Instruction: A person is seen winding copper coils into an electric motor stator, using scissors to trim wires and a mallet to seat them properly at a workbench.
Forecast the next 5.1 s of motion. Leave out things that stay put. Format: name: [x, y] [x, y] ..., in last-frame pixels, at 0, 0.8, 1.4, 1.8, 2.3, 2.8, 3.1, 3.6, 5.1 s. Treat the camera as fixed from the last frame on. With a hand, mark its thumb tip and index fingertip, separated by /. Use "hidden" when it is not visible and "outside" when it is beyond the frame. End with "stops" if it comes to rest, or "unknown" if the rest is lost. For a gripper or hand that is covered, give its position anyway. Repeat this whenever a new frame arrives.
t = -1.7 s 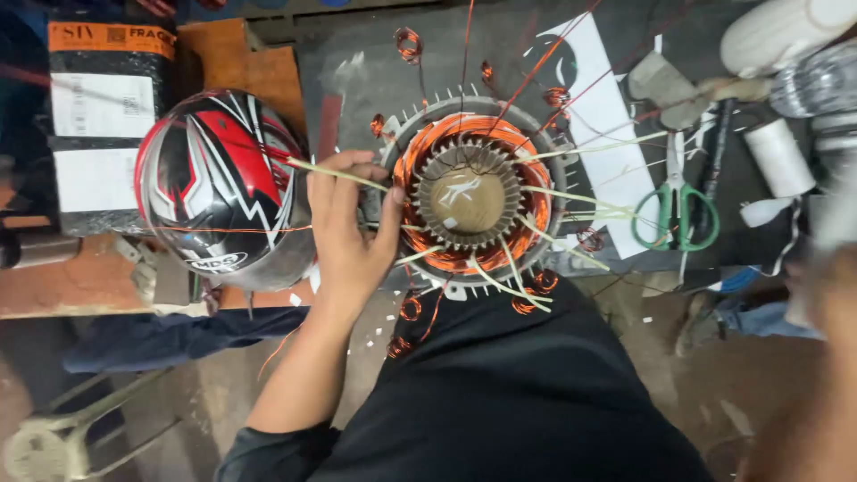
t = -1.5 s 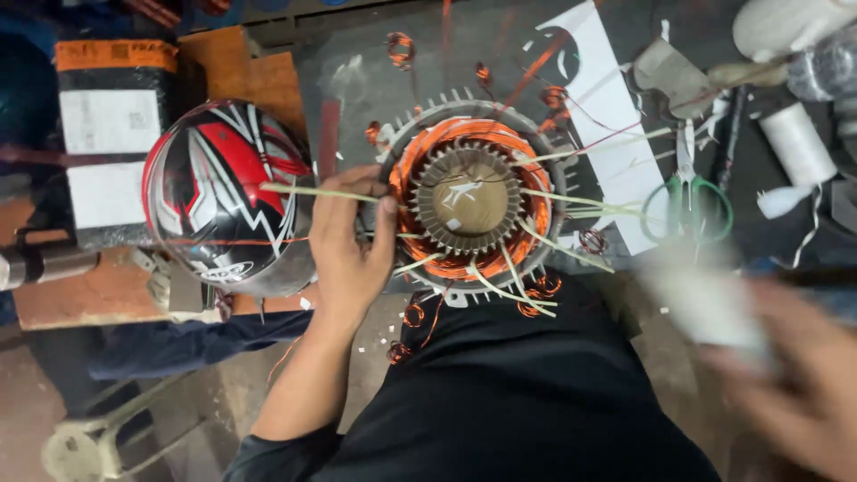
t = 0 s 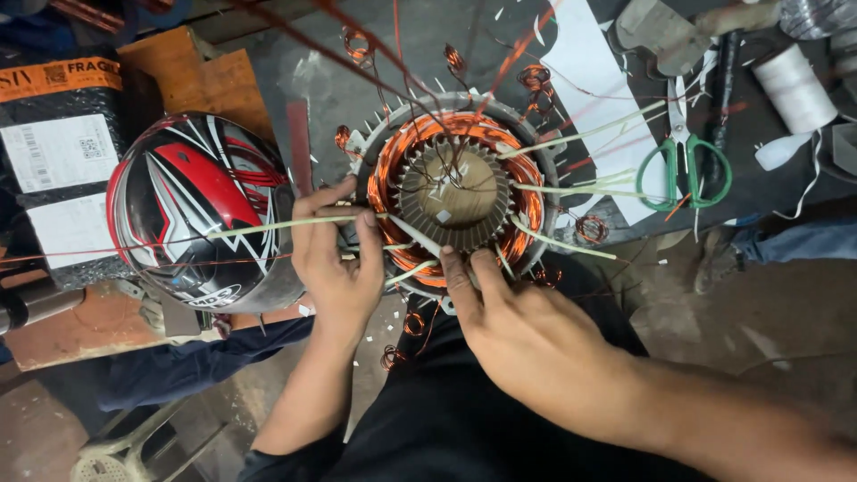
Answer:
white tapered plastic stick: [449, 257] [485, 318] [287, 309] [263, 249] [343, 209] [317, 283] [325, 231] hidden outside
pale insulation sleeve: [295, 222] [287, 211] [331, 221] [319, 206] [325, 218] [294, 207] [273, 200] hidden [334, 195]
copper lead wire: [107, 250] [87, 221] [130, 261] [125, 177] [131, 226] [137, 329] [168, 190] hidden hidden
left hand: [363, 212]/[366, 214] [363, 215]/[371, 210] [367, 223]/[366, 213] [344, 223]/[363, 183] [349, 206]/[371, 205] [351, 227]/[358, 212] [354, 243]/[353, 231] [365, 229]/[358, 242] [392, 201]/[377, 187]
right hand: [495, 318]/[449, 249] [508, 377]/[466, 328] [385, 178]/[415, 179] [384, 143]/[405, 141] [330, 188]/[359, 179] [334, 282]/[274, 253] [307, 290]/[284, 212] [283, 346]/[183, 225] outside

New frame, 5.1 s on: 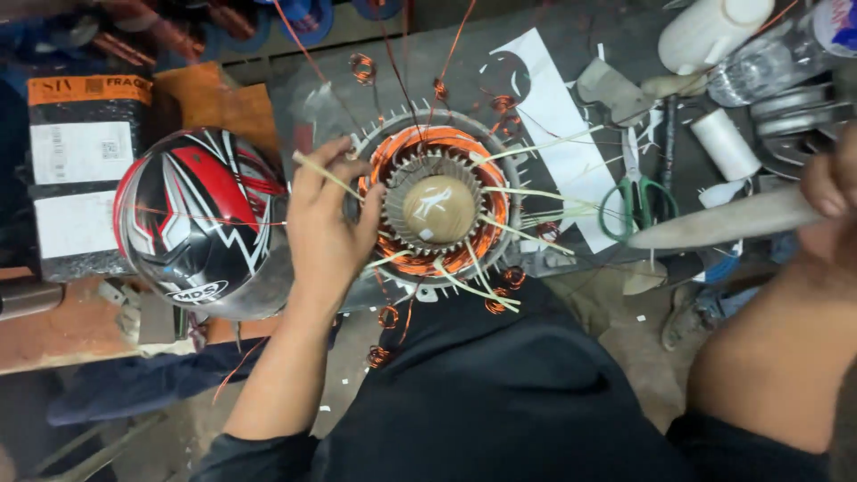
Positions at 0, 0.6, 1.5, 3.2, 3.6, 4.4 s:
white tapered plastic stick: [743, 218] [687, 179] [605, 159] stops
pale insulation sleeve: [329, 177] [315, 195] [277, 240] stops
left hand: [377, 185]/[366, 170] [339, 188]/[332, 167] [387, 233]/[385, 203] outside unknown
right hand: outside [715, 140]/[751, 126] [579, 320]/[572, 330] outside unknown

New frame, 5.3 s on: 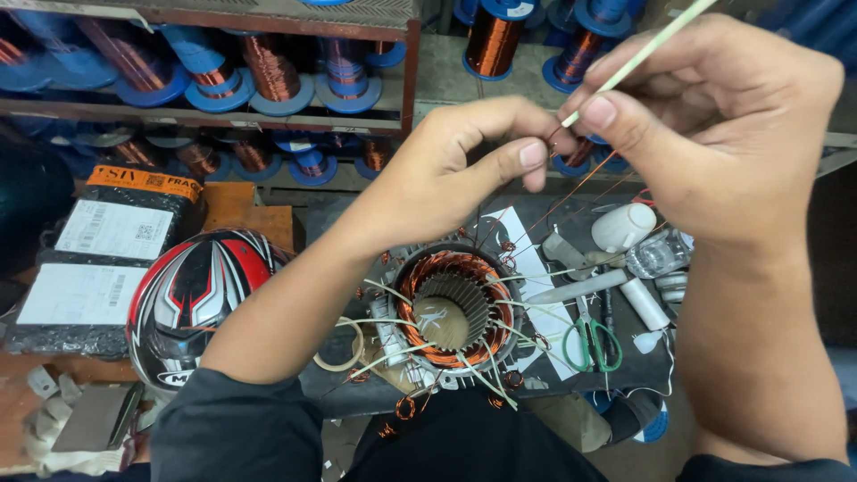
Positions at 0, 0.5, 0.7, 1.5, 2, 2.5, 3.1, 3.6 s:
pale insulation sleeve: [640, 58] [663, 49] [627, 57] [652, 66] [622, 68] [572, 70] [486, 128] [479, 195]
copper lead wire: [552, 137] [541, 133] [534, 137] [536, 137] [527, 144] [489, 176] [438, 235] [436, 261]
left hand: [543, 151]/[571, 151] [530, 147]/[551, 146] [527, 148]/[541, 143] [529, 147]/[541, 144] [526, 149]/[533, 150] [462, 208]/[481, 218] [432, 246]/[447, 262] [440, 275]/[443, 296]
right hand: [575, 96]/[599, 69] [562, 99]/[577, 74] [556, 102]/[571, 79] [559, 106]/[575, 82] [547, 112]/[563, 86] [525, 101]/[530, 112] [445, 199]/[448, 208] [430, 257]/[439, 264]

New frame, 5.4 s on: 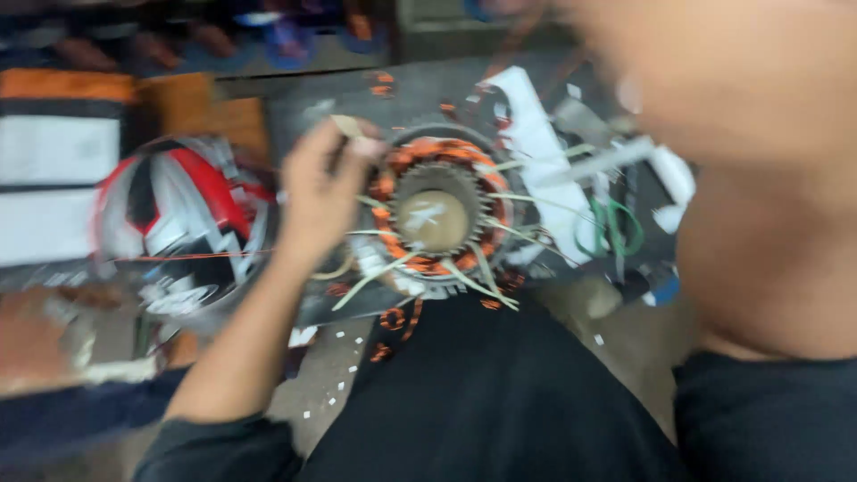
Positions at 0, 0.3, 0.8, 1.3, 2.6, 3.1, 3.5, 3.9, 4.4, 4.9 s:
green-handled scissors: [605, 214] [605, 214] [645, 228] outside outside [644, 225] [630, 219] stops
pale insulation sleeve: [354, 133] [373, 145] [354, 154] hidden hidden [351, 137] [358, 139] [341, 138] stops
copper lead wire: hidden [330, 82] [393, 24] outside [599, 49] [215, 85] [224, 73] [240, 51] stops
bunch of copper lead wires: outside outside outside outside outside outside outside outside [551, 49] outside
left hand: [372, 140]/[379, 143] [363, 89]/[370, 95] [360, 18]/[399, 11] outside [575, 71]/[616, 74] [165, 77]/[179, 74] [21, 27]/[72, 28] [376, 306]/[360, 235] [431, 194]/[421, 156] [450, 144]/[436, 122]

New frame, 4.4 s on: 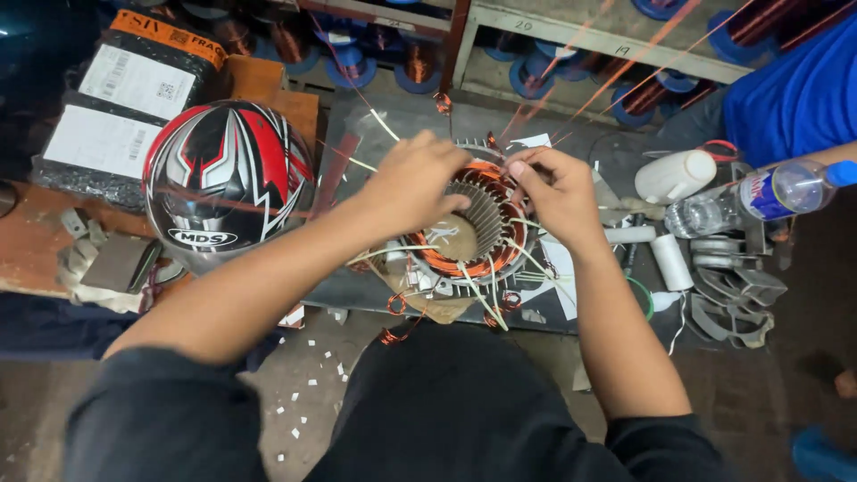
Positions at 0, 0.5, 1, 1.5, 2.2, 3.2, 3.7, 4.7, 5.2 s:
bunch of copper lead wires: [616, 74] [716, 30] [643, 92] [585, 89] [714, 69] [767, 51] outside outside outside
left hand: [463, 202]/[465, 167] [503, 149]/[497, 130] [542, 175]/[548, 170] [540, 173]/[545, 169] [540, 176]/[546, 184] [552, 173]/[538, 186] [556, 170]/[550, 176] [840, 68]/[836, 80] [827, 42]/[844, 40]
right hand: [514, 163]/[508, 164] [573, 135]/[565, 141] [631, 150]/[622, 169] [577, 157]/[574, 163] [576, 188]/[576, 200] [618, 202]/[601, 200] outside [573, 287]/[568, 281] [577, 291]/[578, 292]

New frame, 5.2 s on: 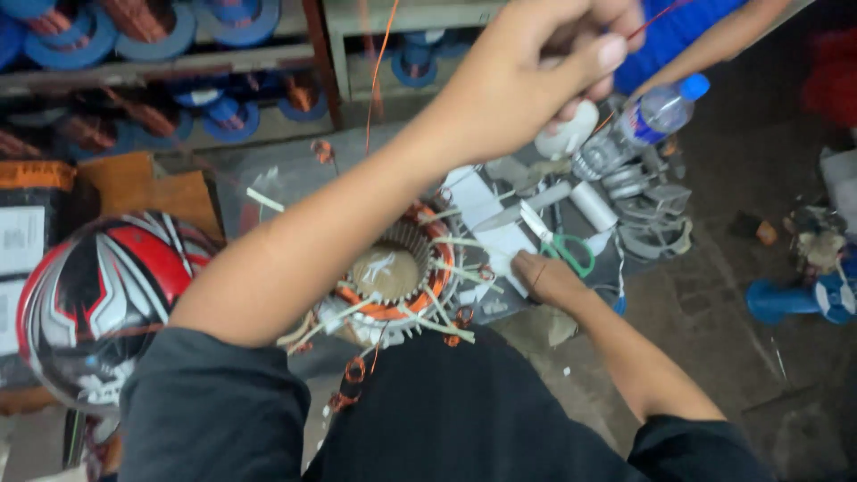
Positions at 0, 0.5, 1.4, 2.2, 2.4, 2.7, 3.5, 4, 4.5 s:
pale insulation sleeve: hidden [816, 101] outside outside outside outside outside outside outside
bunch of copper lead wires: [643, 27] [674, 19] [713, 79] [716, 95] stops
left hand: [619, 45]/[633, 35] [650, 37]/[661, 36] [694, 94]/[697, 88] [693, 103]/[704, 106] [693, 104]/[706, 105] [694, 100]/[705, 102] [695, 103]/[710, 100] [697, 98]/[709, 104] [696, 96]/[703, 106]
right hand: [523, 272]/[524, 272] [711, 177]/[726, 167] [785, 55]/[821, 44] [772, 84]/[811, 68] [775, 88]/[809, 69] [760, 90]/[793, 73] [770, 93]/[801, 76] [752, 107]/[792, 91] [739, 100]/[777, 90]

